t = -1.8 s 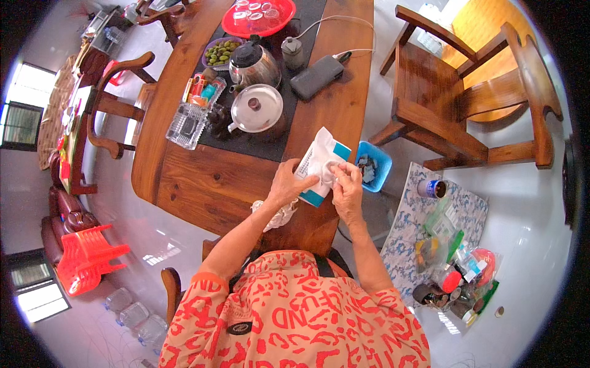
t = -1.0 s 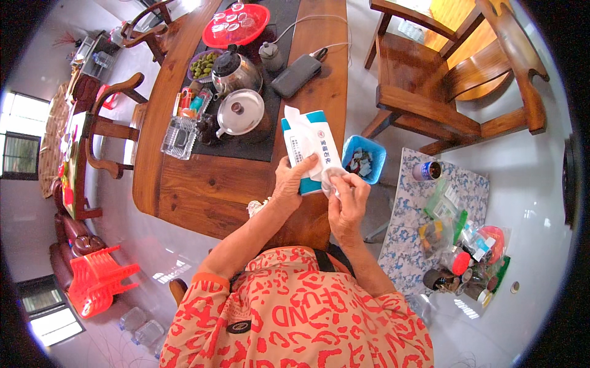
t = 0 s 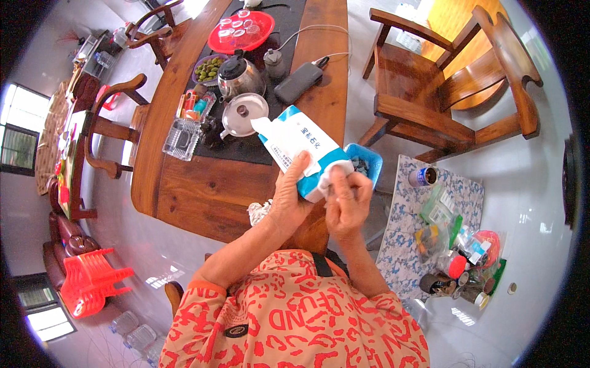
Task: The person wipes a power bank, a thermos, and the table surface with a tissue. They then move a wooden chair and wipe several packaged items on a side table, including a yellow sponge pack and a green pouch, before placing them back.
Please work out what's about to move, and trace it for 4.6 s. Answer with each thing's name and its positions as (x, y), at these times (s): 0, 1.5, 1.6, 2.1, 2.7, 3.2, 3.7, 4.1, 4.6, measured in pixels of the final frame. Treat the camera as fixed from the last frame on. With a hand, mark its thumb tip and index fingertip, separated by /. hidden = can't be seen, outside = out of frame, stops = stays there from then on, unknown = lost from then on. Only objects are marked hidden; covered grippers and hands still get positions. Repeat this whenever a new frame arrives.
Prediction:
teal and white tissue pack: (303, 150) (264, 181) (261, 178) (202, 193) (185, 140) (190, 142) (173, 136) stops
white wiping tissue: (334, 175) (234, 201) (227, 201) (231, 168) (190, 187) (189, 185) (273, 172) (300, 188) (317, 161)
crumpled off-white rag: (259, 212) (259, 212) (259, 212) (259, 212) (259, 212) (259, 212) (259, 212) (270, 213) (268, 186)
left hand: (300, 152)/(310, 150) (250, 221)/(239, 187) (240, 218)/(233, 189) (190, 218)/(186, 189) (171, 154)/(171, 137) (176, 153)/(175, 134) (166, 156)/(154, 138) (265, 225)/(271, 206) (266, 206)/(267, 183)
right hand: (331, 188)/(335, 170) (239, 214)/(232, 193) (231, 210)/(226, 192) (242, 174)/(232, 159) (184, 172)/(185, 160) (183, 172)/(188, 159) (278, 163)/(280, 157) (302, 201)/(305, 187) (320, 164)/(323, 158)

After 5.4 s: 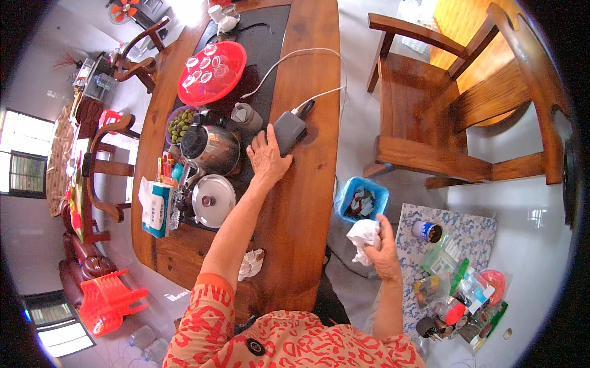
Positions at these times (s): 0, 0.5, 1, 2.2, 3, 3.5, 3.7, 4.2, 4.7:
white wiping tissue: (363, 239) (356, 241) (301, 226) (303, 208) (327, 251) (304, 285) (315, 252) (306, 281) (343, 232)
dark grey power bank with white cable: (287, 132) (292, 128) (306, 195) (292, 251) (303, 260) (319, 263) (318, 267) (318, 254) (325, 270)
left hand: (289, 157)/(269, 125) (299, 148)/(274, 128) (280, 189)/(312, 196) (273, 228)/(310, 230) (282, 232)/(321, 239) (295, 240)/(331, 252) (297, 242)/(328, 241) (291, 238)/(327, 246) (304, 246)/(342, 245)
right hand: (364, 244)/(376, 218) (358, 233)/(359, 220) (306, 236)/(304, 221) (307, 225)/(301, 204) (329, 265)/(329, 250) (313, 294)/(300, 288) (324, 262)/(315, 250) (317, 291)/(301, 287) (344, 245)/(340, 230)

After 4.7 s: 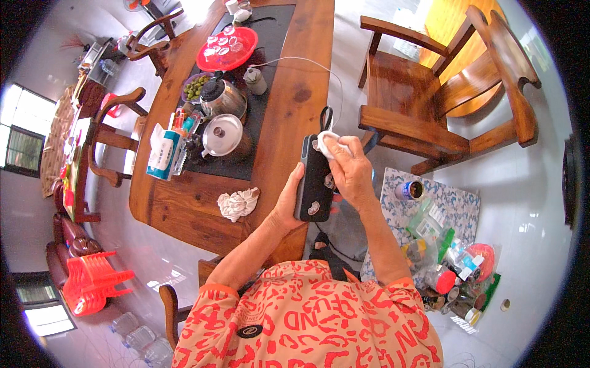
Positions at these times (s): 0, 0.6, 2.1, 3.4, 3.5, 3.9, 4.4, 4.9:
white wiping tissue: (329, 144) (327, 152) (350, 159) (320, 207) (335, 175) (322, 202) (316, 205) (329, 189)
dark grey power bank with white cable: (315, 179) (320, 186) (327, 189) (320, 180) (320, 182) (322, 175) (323, 175) (322, 185)
left hand: (298, 163)/(329, 166) (311, 173)/(326, 171) (326, 175)/(324, 165) (310, 164)/(319, 158) (312, 166)/(320, 159) (310, 163)/(317, 157) (312, 163)/(316, 157) (313, 171)/(320, 163)
right hand: (331, 158)/(326, 140) (334, 170)/(328, 150) (351, 178)/(348, 162) (328, 219)/(319, 205) (336, 200)/(331, 180) (322, 218)/(316, 205) (321, 226)/(308, 215) (337, 206)/(328, 191)

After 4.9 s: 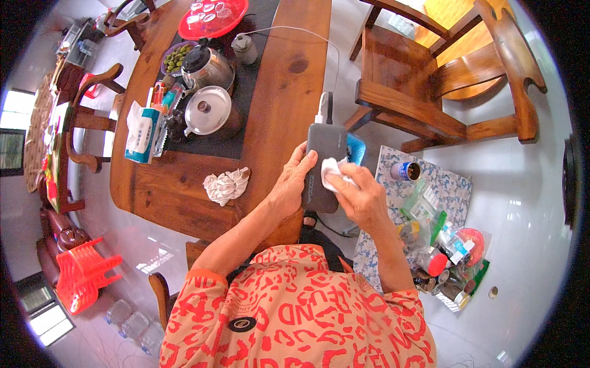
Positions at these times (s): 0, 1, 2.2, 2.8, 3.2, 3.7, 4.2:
white wiping tissue: (333, 173) (319, 144) (338, 156) (324, 149) (305, 140) (295, 129) (294, 128)
dark grey power bank with white cable: (323, 167) (319, 171) (314, 153) (305, 124) (289, 96) (279, 90) (283, 87)
left hand: (314, 151)/(320, 142) (294, 140)/(321, 143) (307, 139)/(313, 134) (300, 112)/(295, 109) (286, 86)/(281, 82) (275, 80)/(267, 77) (279, 84)/(271, 78)
right hand: (340, 191)/(332, 176) (323, 172)/(312, 155) (337, 149)/(336, 141) (322, 159)/(326, 147) (301, 122)/(300, 120) (289, 111)/(286, 111) (289, 109)/(285, 113)

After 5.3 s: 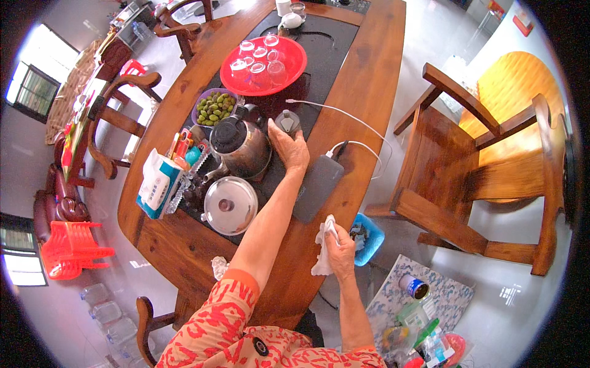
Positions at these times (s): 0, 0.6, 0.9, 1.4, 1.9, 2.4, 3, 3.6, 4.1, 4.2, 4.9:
white wiping tissue: (324, 247) (362, 245) (322, 264) (338, 291) (297, 299) (283, 325) (276, 297) (286, 281) (302, 305) (308, 304) (290, 339)
small grey thermos: (288, 125) (319, 198) (310, 252) (312, 282) (273, 301) (251, 303) (248, 291) (267, 301) (267, 330) (267, 336) (263, 347)
left hand: (299, 129)/(269, 119) (307, 185)/(312, 168) (285, 230)/(321, 225) (288, 256)/(323, 241) (259, 274)/(285, 261) (230, 271)/(260, 263) (243, 270)/(258, 250) (265, 291)/(259, 257) (301, 332)/(262, 280) (302, 335)/(262, 289) (298, 344)/(274, 314)
right hand: (326, 232)/(325, 223) (361, 246)/(366, 229) (328, 282)/(328, 265) (336, 298)/(346, 278) (296, 313)/(299, 298) (286, 329)/(282, 319) (276, 300)/(280, 279) (293, 284)/(283, 265) (309, 301)/(297, 286) (314, 304)/(302, 291) (297, 339)/(277, 340)

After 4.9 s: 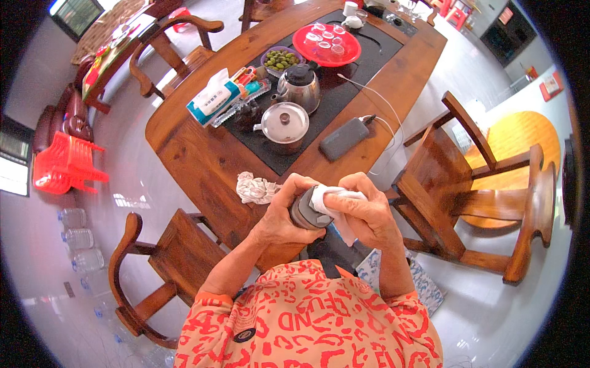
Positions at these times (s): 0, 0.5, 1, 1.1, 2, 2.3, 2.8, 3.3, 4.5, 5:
white wiping tissue: (334, 205) (353, 200) (377, 194) (371, 184) (343, 173) (359, 165) (351, 170) (342, 154) (363, 163) (346, 159)
small grey thermos: (309, 210) (339, 217) (352, 205) (349, 198) (326, 159) (338, 165) (328, 164) (323, 159) (330, 165) (327, 166)
left hand: (326, 232)/(320, 189) (352, 238)/(355, 195) (363, 226)/(366, 187) (364, 219)/(363, 182) (329, 159)/(324, 134) (327, 160)/(340, 136) (318, 157)/(331, 137) (317, 149)/(319, 137) (318, 153)/(319, 138) (330, 160)/(319, 138)
right hand: (336, 212)/(327, 198) (361, 213)/(348, 205) (378, 201)/(371, 196) (375, 195)/(367, 186) (349, 172)/(342, 155) (361, 155)/(350, 150) (350, 187)/(351, 173) (349, 173)/(347, 150) (365, 161)/(361, 143) (348, 156)/(340, 145)

